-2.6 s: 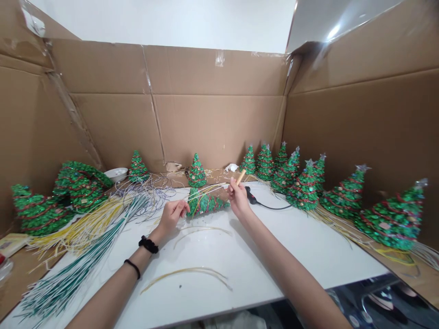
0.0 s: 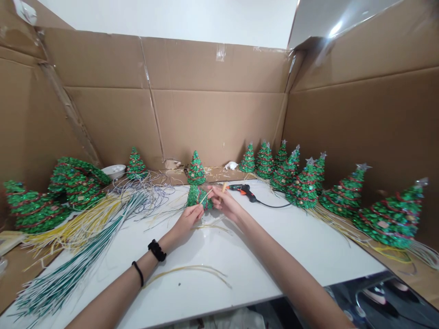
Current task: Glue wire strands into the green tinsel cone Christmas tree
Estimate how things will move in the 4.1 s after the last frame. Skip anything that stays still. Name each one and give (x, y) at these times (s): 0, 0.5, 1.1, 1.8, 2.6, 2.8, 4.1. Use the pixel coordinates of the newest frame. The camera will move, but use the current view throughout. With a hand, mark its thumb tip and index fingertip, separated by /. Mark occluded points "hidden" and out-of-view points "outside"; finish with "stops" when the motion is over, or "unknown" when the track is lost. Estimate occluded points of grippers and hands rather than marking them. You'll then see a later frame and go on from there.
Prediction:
yellow-handled craft tool: (224, 188) (224, 190) (224, 189) (225, 189) (235, 184) (222, 192) (207, 204)
pale yellow wire strands: (206, 196) (205, 200) (206, 199) (207, 203) (214, 197) (212, 202) (199, 203)
left hand: (205, 205)/(198, 218) (203, 204)/(203, 214) (203, 205)/(202, 215) (206, 208)/(208, 216) (204, 209)/(206, 216) (203, 210)/(206, 216) (197, 202)/(197, 211)
right hand: (213, 188)/(208, 188) (212, 191)/(207, 192) (211, 190)/(205, 187) (213, 190)/(209, 188) (231, 184)/(235, 170) (222, 192)/(216, 176) (208, 204)/(204, 207)

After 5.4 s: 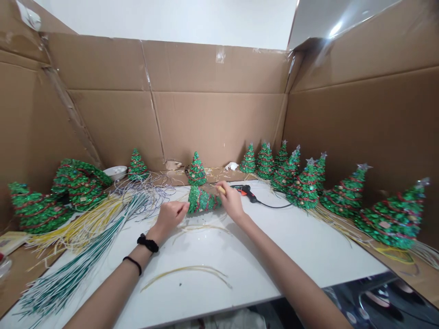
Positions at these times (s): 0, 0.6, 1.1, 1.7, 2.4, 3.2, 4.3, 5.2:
yellow-handled craft tool: (222, 190) (219, 193) (218, 194) (216, 196) (212, 200) (220, 202) (213, 203) (214, 202)
left hand: (187, 203)/(182, 217) (192, 205)/(189, 209) (191, 201)/(189, 204) (193, 200)/(191, 206) (187, 197)/(192, 204) (192, 201)/(199, 207) (201, 200)/(207, 203) (199, 202)/(200, 209)
right hand: (219, 190)/(214, 188) (215, 192)/(214, 193) (215, 196)/(214, 198) (215, 198)/(215, 199) (216, 202)/(210, 196) (219, 207)/(213, 201) (219, 206)/(205, 192) (219, 207)/(202, 192)

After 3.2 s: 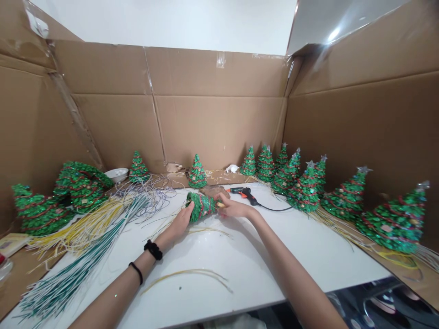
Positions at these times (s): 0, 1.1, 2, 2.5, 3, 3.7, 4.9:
left hand: (193, 203)/(199, 210) (202, 203)/(208, 205) (200, 204)/(201, 211) (200, 204)/(196, 214) (200, 205)/(201, 212) (201, 206)/(201, 214) (199, 206)/(195, 213)
right hand: (220, 209)/(213, 204) (219, 209)/(206, 194) (219, 209)/(203, 195) (222, 207)/(208, 195) (218, 210)/(204, 197) (218, 210)/(205, 195) (221, 201)/(221, 204)

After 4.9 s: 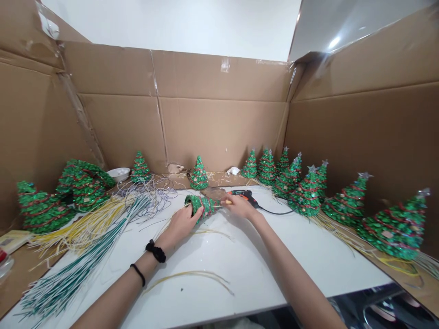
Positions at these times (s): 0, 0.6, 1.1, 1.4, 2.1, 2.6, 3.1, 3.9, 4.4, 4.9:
yellow-handled craft tool: (226, 202) (228, 203) (227, 202) (223, 205) (221, 207) (220, 206) (220, 204) (243, 198) (245, 201) (238, 204)
left hand: (201, 208)/(196, 214) (201, 208)/(196, 216) (202, 208)/(196, 218) (201, 208)/(197, 218) (197, 206)/(197, 219) (193, 212)/(198, 216) (193, 211)/(197, 214) (195, 210)/(198, 214) (192, 213)/(195, 215) (192, 214)/(196, 215)
right hand: (222, 203)/(222, 205) (227, 207)/(223, 209) (226, 205)/(224, 207) (223, 207)/(218, 208) (222, 206)/(216, 205) (223, 208)/(216, 207) (221, 204)/(217, 205) (244, 199)/(248, 194) (244, 201)/(252, 195) unknown

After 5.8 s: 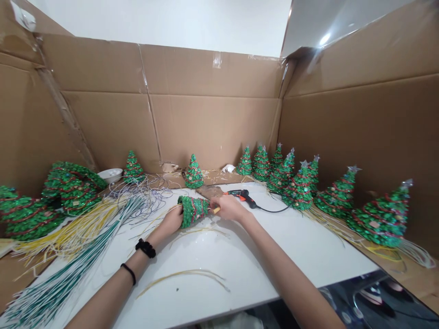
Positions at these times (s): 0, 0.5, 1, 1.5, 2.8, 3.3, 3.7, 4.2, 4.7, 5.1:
hot glue gun: (242, 196) (242, 196) (242, 196) (240, 194) (221, 192) (221, 191) (222, 191) (236, 182) (237, 194) (239, 196)
yellow-handled craft tool: (216, 210) (213, 209) (215, 208) (240, 199) (230, 200) (230, 200) (230, 200) (241, 194) (239, 194) (221, 209)
right hand: (212, 211)/(211, 209) (212, 210)/(212, 215) (211, 206)/(214, 213) (237, 196)/(247, 194) (225, 195)/(224, 188) (228, 196)/(225, 187) (229, 196)/(224, 187) (235, 188)/(239, 183) (232, 191)/(236, 188) (210, 209)/(206, 200)

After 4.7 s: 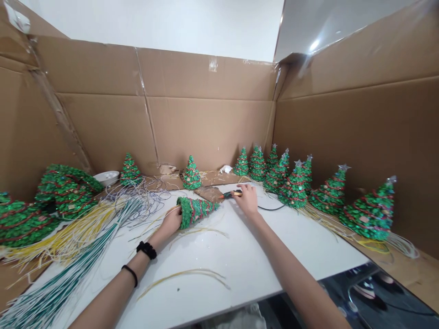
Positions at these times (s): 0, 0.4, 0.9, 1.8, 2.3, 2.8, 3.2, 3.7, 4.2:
yellow-handled craft tool: (237, 194) (219, 209) (217, 206) (216, 209) stops
right hand: (231, 191)/(234, 189) (209, 210)/(204, 201) (207, 211)/(205, 202) (207, 211)/(205, 203) stops

